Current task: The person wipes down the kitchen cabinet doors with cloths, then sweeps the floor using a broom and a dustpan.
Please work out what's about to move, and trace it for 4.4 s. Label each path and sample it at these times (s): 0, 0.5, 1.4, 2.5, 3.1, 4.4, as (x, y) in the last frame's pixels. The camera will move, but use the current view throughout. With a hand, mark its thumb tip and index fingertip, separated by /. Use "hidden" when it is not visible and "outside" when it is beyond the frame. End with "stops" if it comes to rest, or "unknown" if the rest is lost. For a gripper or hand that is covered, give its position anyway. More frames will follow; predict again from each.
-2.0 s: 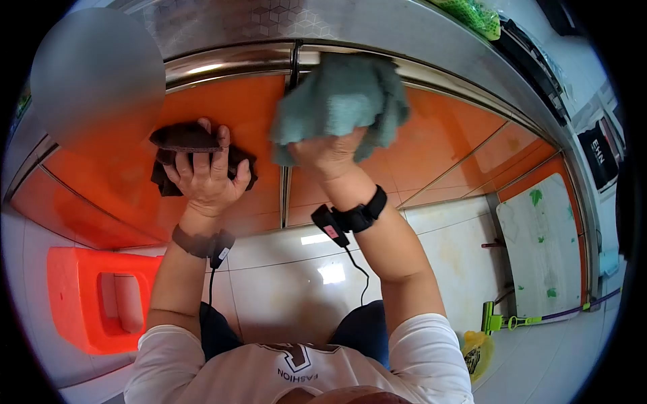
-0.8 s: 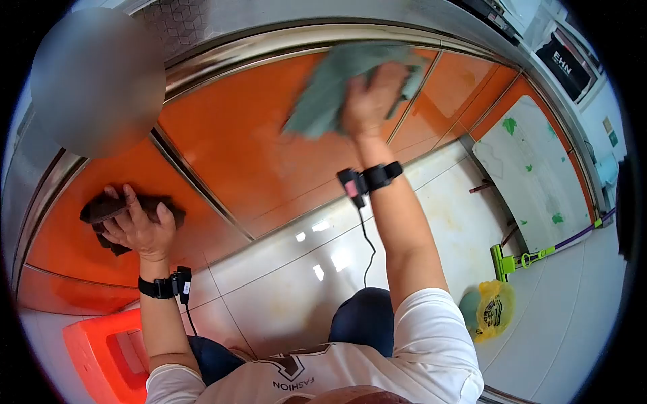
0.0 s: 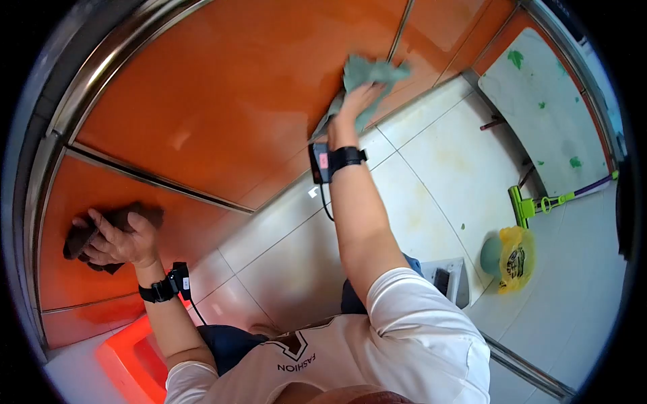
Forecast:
green cloth: (362, 81) (315, 80) (294, 143) (293, 156) (252, 124) (347, 22)
dark brown cloth: (106, 234) (110, 230) (105, 231) (125, 222) (122, 224) (109, 229)
left hand: (131, 212)/(89, 205) (135, 209)/(90, 201) (137, 206)/(97, 196) (145, 208)/(103, 197) (145, 207)/(102, 194) (139, 208)/(102, 200)
right hand: (367, 76)/(385, 77) (322, 76)/(357, 65) (267, 128)/(284, 113) (273, 160)/(285, 147) (202, 163)/(202, 130) (337, 16)/(344, 8)

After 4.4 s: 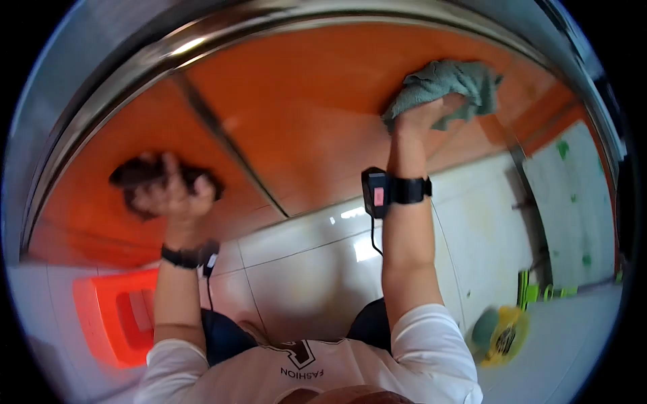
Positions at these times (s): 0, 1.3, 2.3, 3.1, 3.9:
green cloth: (445, 87) (219, 110) (468, 76) (409, 97) (317, 143)
dark brown cloth: (160, 182) (117, 185) (204, 158) (200, 156) (170, 156)
left hand: (199, 176)/(166, 151) (153, 165)/(106, 157) (228, 149)/(194, 117) (243, 154)/(221, 120) (209, 142)/(189, 119)
right hand: (439, 79)/(446, 74) (198, 158)/(184, 124) (461, 102)/(468, 98) (380, 77)/(425, 59) (309, 169)/(311, 140)

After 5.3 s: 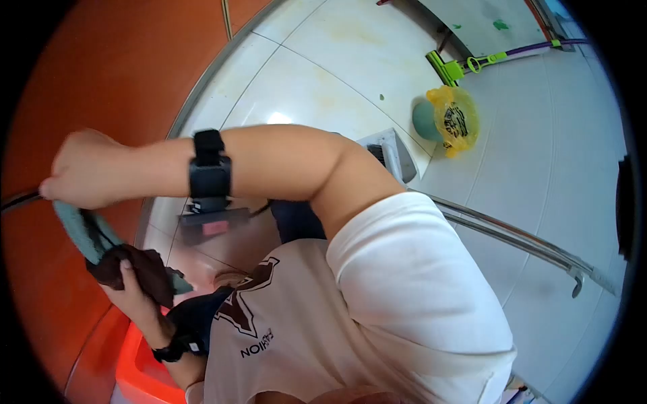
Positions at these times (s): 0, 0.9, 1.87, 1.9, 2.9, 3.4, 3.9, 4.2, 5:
green cloth: (91, 232) (157, 222) (124, 218) (122, 217) hidden hidden outside hidden hidden
dark brown cloth: (136, 271) (166, 263) (142, 246) (140, 246) hidden hidden outside hidden hidden
left hand: (122, 261)/(106, 251) (166, 266)/(150, 239) (112, 258)/(127, 227) (112, 259)/(125, 227) (114, 276)/(82, 257) (117, 275)/(87, 255) (124, 271)/(94, 249) (131, 261)/(98, 239) (142, 256)/(103, 230)
right hand: (59, 197)/(79, 197) (148, 199)/(157, 203) (148, 252)/(127, 213) (146, 249)/(126, 213) unknown

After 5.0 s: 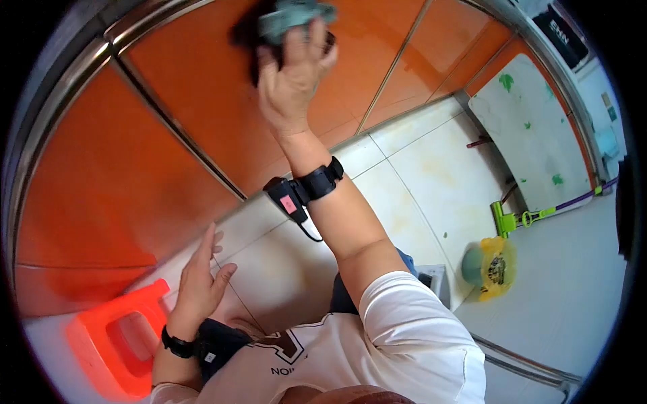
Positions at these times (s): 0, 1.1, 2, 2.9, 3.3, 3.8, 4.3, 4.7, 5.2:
green cloth: (293, 18) (387, 55) (191, 123) (334, 60) (364, 70) (340, 60) (250, 76) (407, 50) (174, 138)
dark brown cloth: (268, 35) (370, 51) (181, 119) (317, 56) (349, 63) (318, 58) (227, 63) (384, 55) (151, 136)
left hand: (229, 267)/(210, 224) (248, 274)/(232, 239) (246, 277)/(235, 240) (244, 279)/(233, 245) (243, 283)/(235, 251) (243, 282)/(232, 251) (245, 285)/(236, 255) (236, 282)/(226, 252) (209, 253)/(192, 215)
right hand: (274, 51)/(306, 23) (362, 57)/(383, 63) (212, 132)/(198, 128) (306, 81)/(325, 68) (336, 76)/(352, 75) (317, 80)/(335, 69) (252, 98)/(252, 84) (381, 50)/(395, 38) (194, 154)/(175, 139)

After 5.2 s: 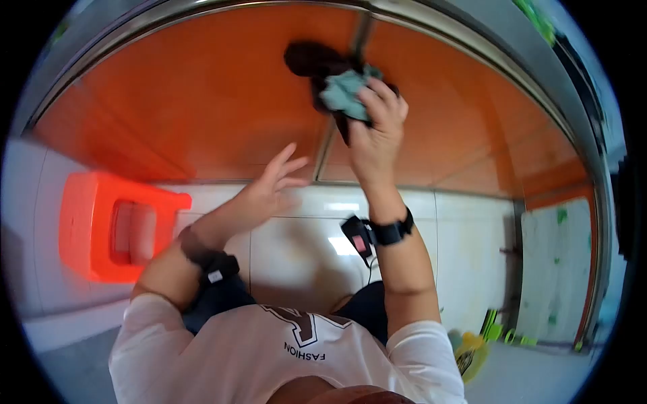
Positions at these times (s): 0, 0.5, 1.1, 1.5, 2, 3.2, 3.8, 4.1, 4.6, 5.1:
green cloth: (347, 93) (311, 137) (381, 131) (397, 133) (393, 107) (406, 124) (407, 122) (407, 121) (406, 122) (452, 107)
dark brown cloth: (329, 76) (238, 146) (241, 52) (140, 78) (265, 60) (213, 148) (301, 41) (324, 89) (279, 33) (100, 77)
left hand: (300, 196)/(302, 157) (196, 106)/(225, 100) (305, 89)/(307, 59) (177, 63)/(158, 55) (290, 75)/(293, 47) (238, 168)/(250, 165) (339, 69)/(354, 38) (375, 104)/(384, 97) (317, 60)/(333, 20) (116, 72)/(101, 60)
right hand: (350, 116)/(349, 94) (320, 115)/(311, 105) (416, 117)/(399, 100) (429, 120)/(411, 107) (399, 110)/(427, 87) (411, 121)/(424, 100) (414, 118)/(424, 99) (414, 115)/(421, 99) (411, 114)/(418, 98) (449, 102)/(467, 91)

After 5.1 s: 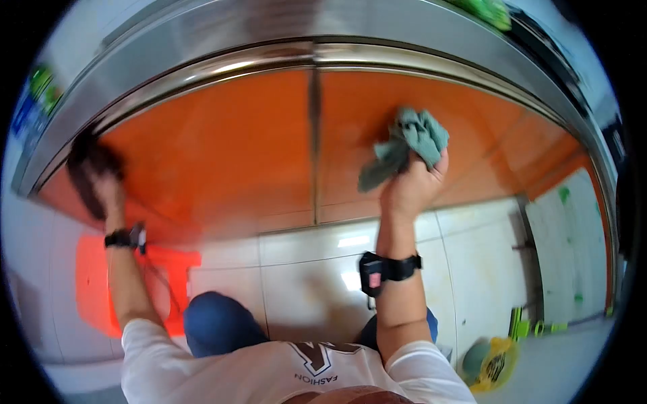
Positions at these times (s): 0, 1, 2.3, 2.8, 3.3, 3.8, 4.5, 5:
green cloth: (409, 144) (532, 120) (464, 170) (530, 144) (533, 151) (465, 179) (445, 79) (454, 137)
dark brown cloth: (93, 170) (173, 142) (169, 139) (138, 148) (130, 154) (138, 154) (185, 132) (129, 213)
left hand: (106, 164)/(90, 154) (191, 147)/(183, 129) (186, 142)/(178, 125) (147, 153)/(138, 145) (139, 162)/(129, 154) (145, 164)/(141, 152) (212, 140)/(206, 134) (135, 188)/(120, 195)
right hand: (406, 140)/(422, 122) (516, 120)/(524, 112) (477, 155)/(472, 149) (524, 131)/(531, 130) (533, 147)/(521, 139) (479, 176)/(472, 164) (387, 93)/(404, 75) (418, 152)/(440, 133)

